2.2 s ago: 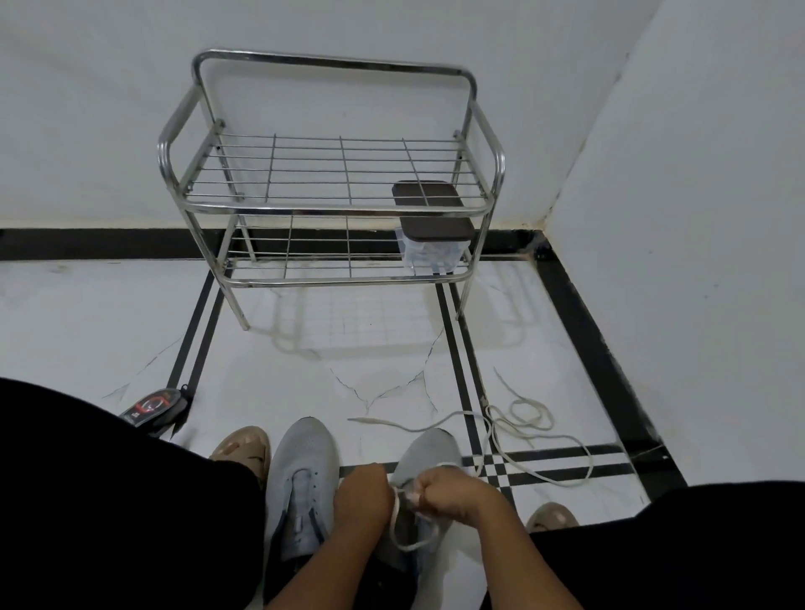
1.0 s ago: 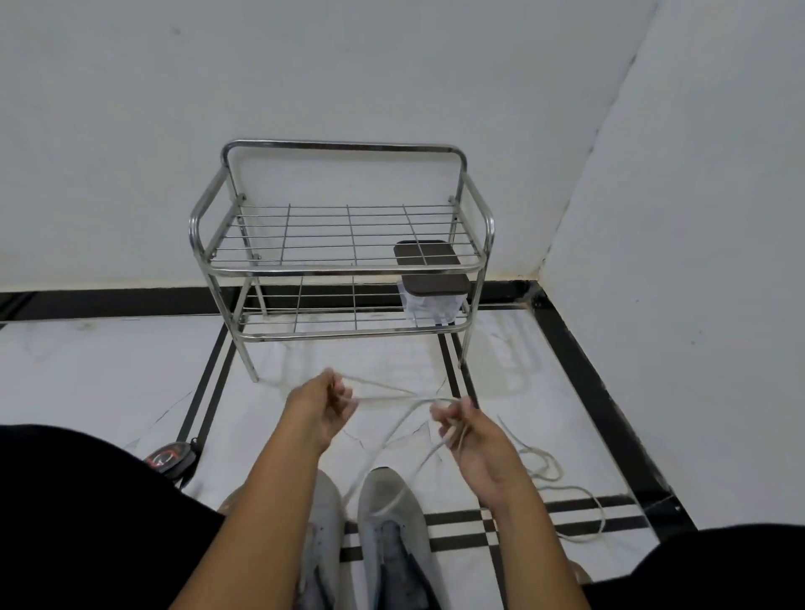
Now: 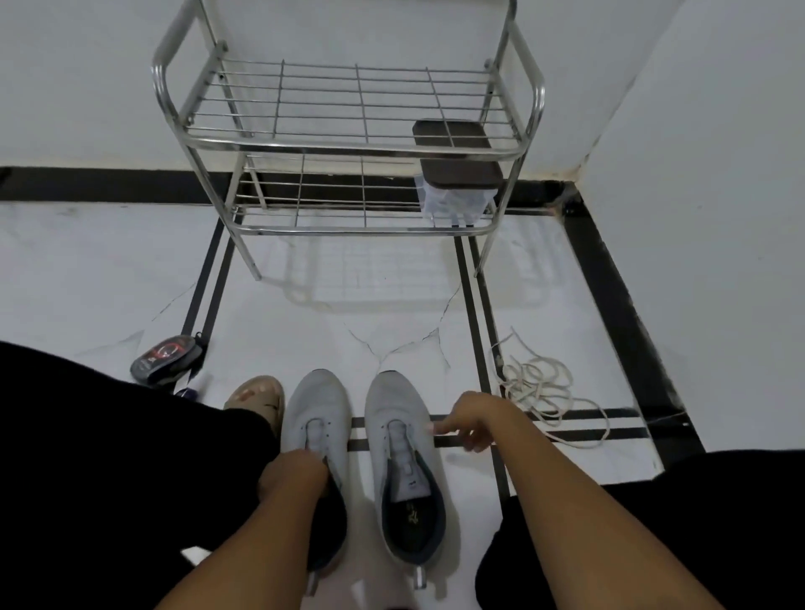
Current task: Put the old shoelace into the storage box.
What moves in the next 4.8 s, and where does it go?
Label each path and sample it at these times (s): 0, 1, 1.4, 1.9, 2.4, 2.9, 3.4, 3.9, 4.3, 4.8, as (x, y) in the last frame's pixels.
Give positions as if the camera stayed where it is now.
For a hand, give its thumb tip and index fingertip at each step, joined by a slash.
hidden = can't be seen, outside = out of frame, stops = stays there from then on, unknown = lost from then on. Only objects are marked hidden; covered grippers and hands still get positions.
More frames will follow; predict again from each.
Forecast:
gray sneaker: (317, 453) (337, 351) (337, 339) (332, 346) stops
gray sneaker: (405, 468) (394, 349) (398, 379) stops
clear plastic storage box: (454, 199) (454, 199) (429, 193) (413, 212) (387, 323) (394, 342) (427, 343) (442, 361) (444, 348) (407, 309)
dark brown box lid: (457, 153) (457, 153) (455, 147) (431, 175) (407, 274) (518, 320) (554, 375) (561, 371) stops
off-white shoelace: hidden hidden hidden hidden hidden (406, 336) (431, 337) (447, 350) (427, 371) (504, 355)
left hand: (314, 468)/(298, 472) (308, 378)/(308, 371) (334, 364)/(330, 351) (367, 291)/(379, 300) (383, 308)/(423, 316) (369, 332)/(408, 341) (400, 329)/(436, 342) (432, 318)/(401, 316) (424, 305)/(395, 310) (370, 280)/(365, 283)
right hand: (435, 430)/(461, 429) (414, 372)/(421, 378) (448, 186)/(443, 170) (446, 202)/(445, 197) (443, 291)/(438, 294) (548, 339)/(539, 344) (575, 398)/(583, 415) (472, 320)/(489, 290) (434, 375)/(422, 355) (508, 351)/(503, 347)

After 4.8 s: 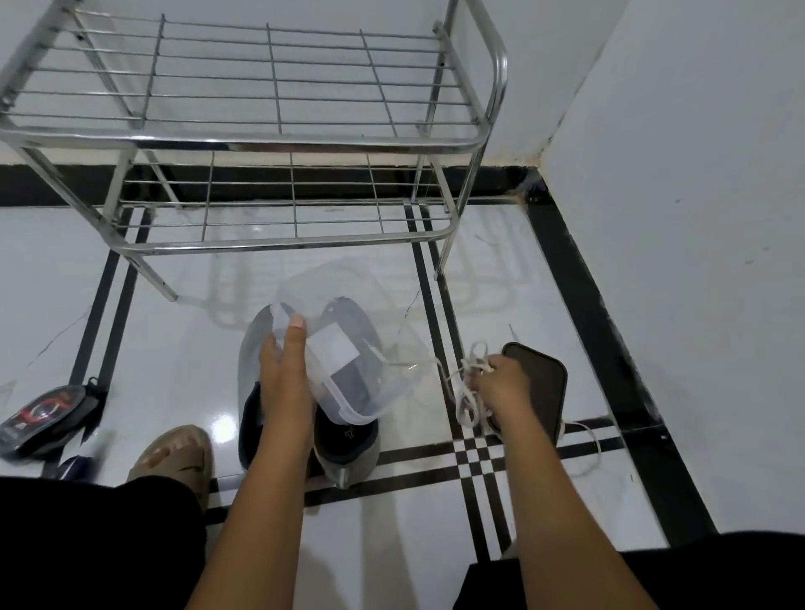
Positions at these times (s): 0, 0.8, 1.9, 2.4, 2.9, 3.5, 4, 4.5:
clear plastic storage box: (352, 342) (371, 342) (408, 362) (392, 367) (389, 397) (310, 333) (383, 392) (365, 383)
dark brown box lid: (537, 390) (520, 381) (424, 402) stops
off-white shoelace: (587, 440) (587, 440) (509, 383) (493, 370) (387, 457) (308, 395) (362, 471) (350, 436)
off-white shoelace: (470, 387) (412, 453) stops
left hand: (297, 319)/(295, 315) (323, 316)/(306, 315) (374, 327)/(350, 320) (382, 332)/(335, 315) (341, 349)/(344, 359) (233, 279)/(240, 306) (326, 346)/(332, 354) (299, 336)/(294, 339)
right hand: (475, 376)/(469, 372) (509, 405)/(554, 411) (482, 406)/(496, 392) (470, 369)/(471, 364) (426, 330)/(417, 321) (438, 433)/(434, 430) (383, 375)/(371, 369) (434, 416)/(445, 420)

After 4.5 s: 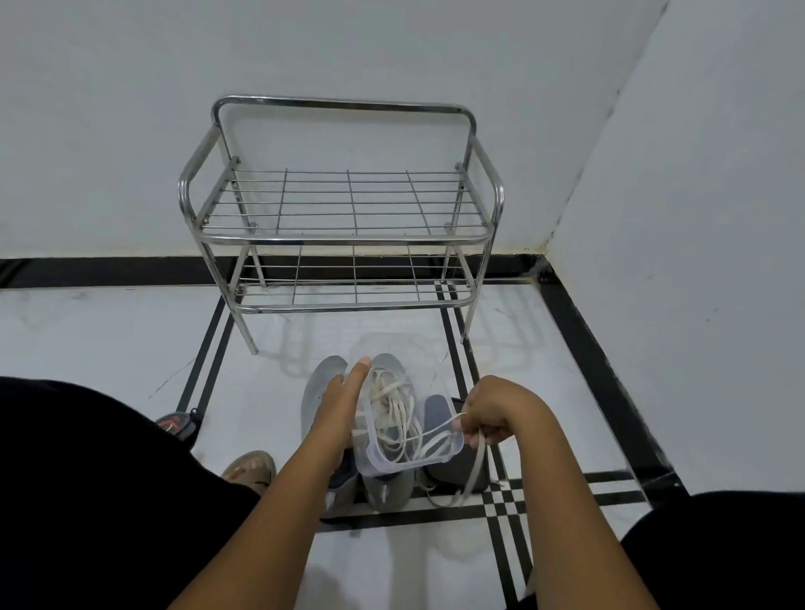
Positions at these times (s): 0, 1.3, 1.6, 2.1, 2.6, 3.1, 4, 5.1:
clear plastic storage box: (405, 409) (375, 399) (376, 401) (377, 414) (383, 414) (391, 417) (412, 403) (384, 430)
dark brown box lid: (455, 453) (454, 444) (470, 394) (407, 372) (401, 363) (402, 364) (412, 343) (372, 375)
off-white shoelace: (400, 418) (376, 403) (378, 404) hidden hidden hidden hidden hidden
left hand: (368, 355)/(356, 370) (335, 370)/(341, 380) (337, 368)/(337, 385) (347, 350)/(337, 364) (357, 340)/(327, 363) (341, 345)/(331, 363) (403, 372)/(396, 351) (313, 318)/(356, 339)
right hand: (458, 425)/(467, 432) (481, 485)/(483, 484) (497, 427)/(497, 425) (467, 397)/(467, 391) (465, 391)/(456, 405) (470, 396)/(457, 415) (449, 356)/(432, 363) (409, 381)/(400, 390)

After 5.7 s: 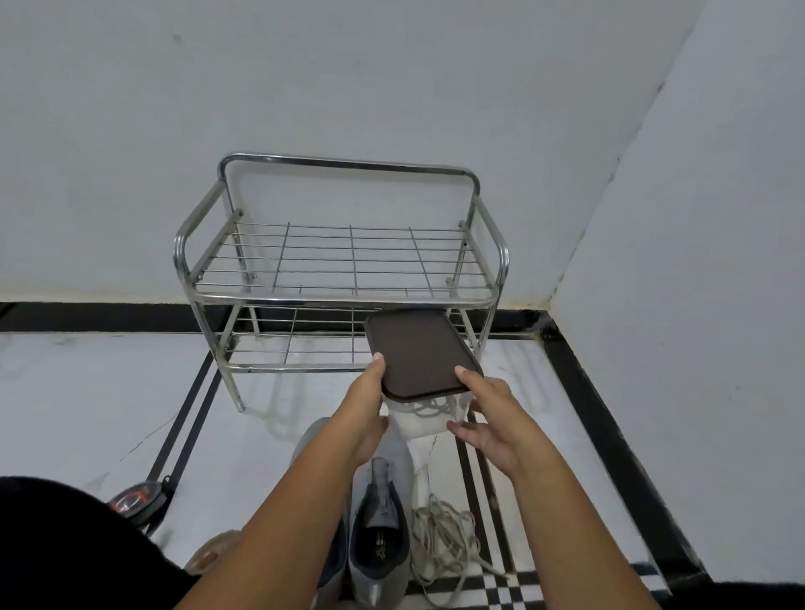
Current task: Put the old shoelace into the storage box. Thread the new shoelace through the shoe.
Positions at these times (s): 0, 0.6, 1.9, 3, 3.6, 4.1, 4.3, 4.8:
gray sneaker: (327, 541) hidden (326, 503) (315, 601) stops
clear plastic storage box: (426, 400) (431, 337) (439, 331) stops
dark brown box lid: (423, 353) (434, 300) (439, 295) stops
off-white shoelace: (428, 407) (430, 341) hidden hidden hidden hidden hidden hidden
off-white shoelace: (444, 541) (444, 541) (475, 581) (448, 462) (495, 449) (455, 421) (500, 407) (403, 464)
left hand: (382, 352)/(403, 361) (401, 314)/(412, 317) (366, 557)/(348, 515) (442, 461)/(455, 484) (390, 458)/(401, 466) (422, 418)/(440, 442) (385, 418)/(389, 438) (395, 450)/(393, 461)
right hand: (453, 368)/(459, 377) (464, 321)/(465, 317) (507, 577)/(502, 587) (459, 420)/(448, 404) (535, 404)/(533, 389) (471, 429)/(476, 423) (626, 412)/(618, 399) (386, 476)/(387, 472)

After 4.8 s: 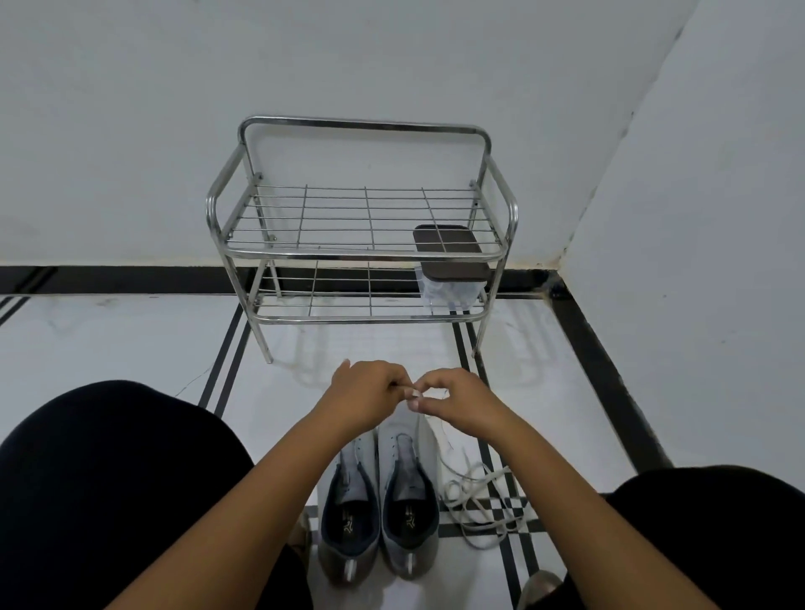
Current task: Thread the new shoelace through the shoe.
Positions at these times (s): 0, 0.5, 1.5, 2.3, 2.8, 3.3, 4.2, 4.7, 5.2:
gray sneaker: (348, 497) (348, 497) (345, 472) (358, 524) (357, 526) (359, 526) (370, 545) stops
gray sneaker: (409, 491) (409, 491) (409, 469) (454, 485) stops
off-white shoelace: (419, 400) (421, 399) (460, 471) (457, 453) (453, 453) (454, 450) (436, 465) (373, 507) (390, 497)
left hand: (413, 382)/(411, 392) (384, 381)/(389, 388) (329, 473)/(331, 476) (338, 495)/(342, 503) (344, 492)/(350, 500) (346, 480)/(348, 483) (356, 493)/(352, 496) (207, 460)/(213, 456) (329, 488)/(334, 491)
right hand: (405, 404)/(406, 401) (432, 410)/(432, 382) (404, 460)/(402, 443) (373, 475)/(368, 483) (374, 487)/(371, 498) (370, 490)/(375, 483) (389, 525)/(388, 526) (399, 532)/(397, 534) (402, 535)/(399, 532)

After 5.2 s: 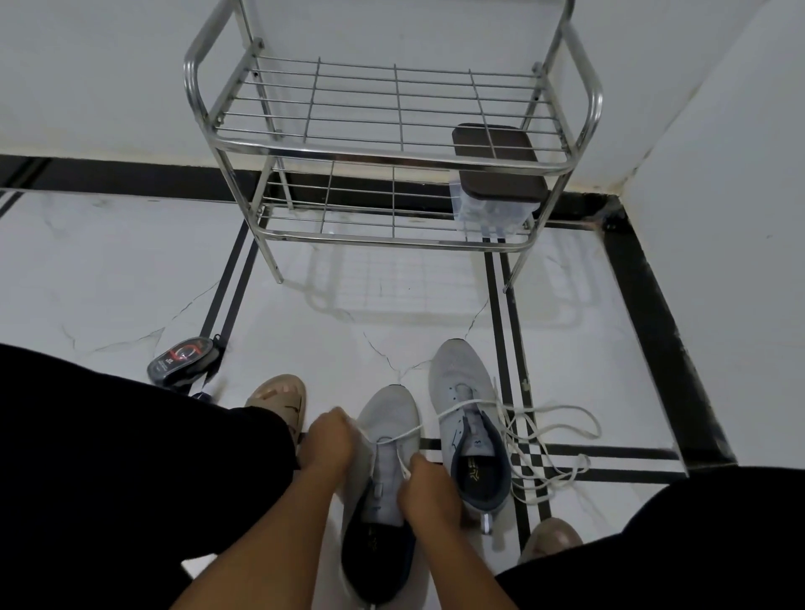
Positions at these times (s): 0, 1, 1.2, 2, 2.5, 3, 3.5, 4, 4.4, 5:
off-white shoelace: (402, 435) (394, 446) (394, 446) (406, 395) (433, 335) (353, 357) (358, 405) (358, 406) (359, 407) (345, 414)
left hand: (339, 421)/(344, 424) (319, 428)/(310, 426) (315, 430)/(302, 428) (395, 388)/(411, 393) (405, 333)/(407, 349) (296, 362)/(289, 361) (370, 391)/(386, 394) (373, 423)/(387, 421) (380, 427)/(382, 428) (378, 440)/(382, 443)
right hand: (413, 475)/(409, 470) (410, 476)/(414, 475) (413, 476)/(415, 476) (420, 373)/(409, 383) (545, 312)/(531, 313) (471, 351)/(462, 348) (427, 399)/(418, 399) (403, 440)/(404, 444) (399, 441)/(403, 452) (409, 458)/(408, 463)

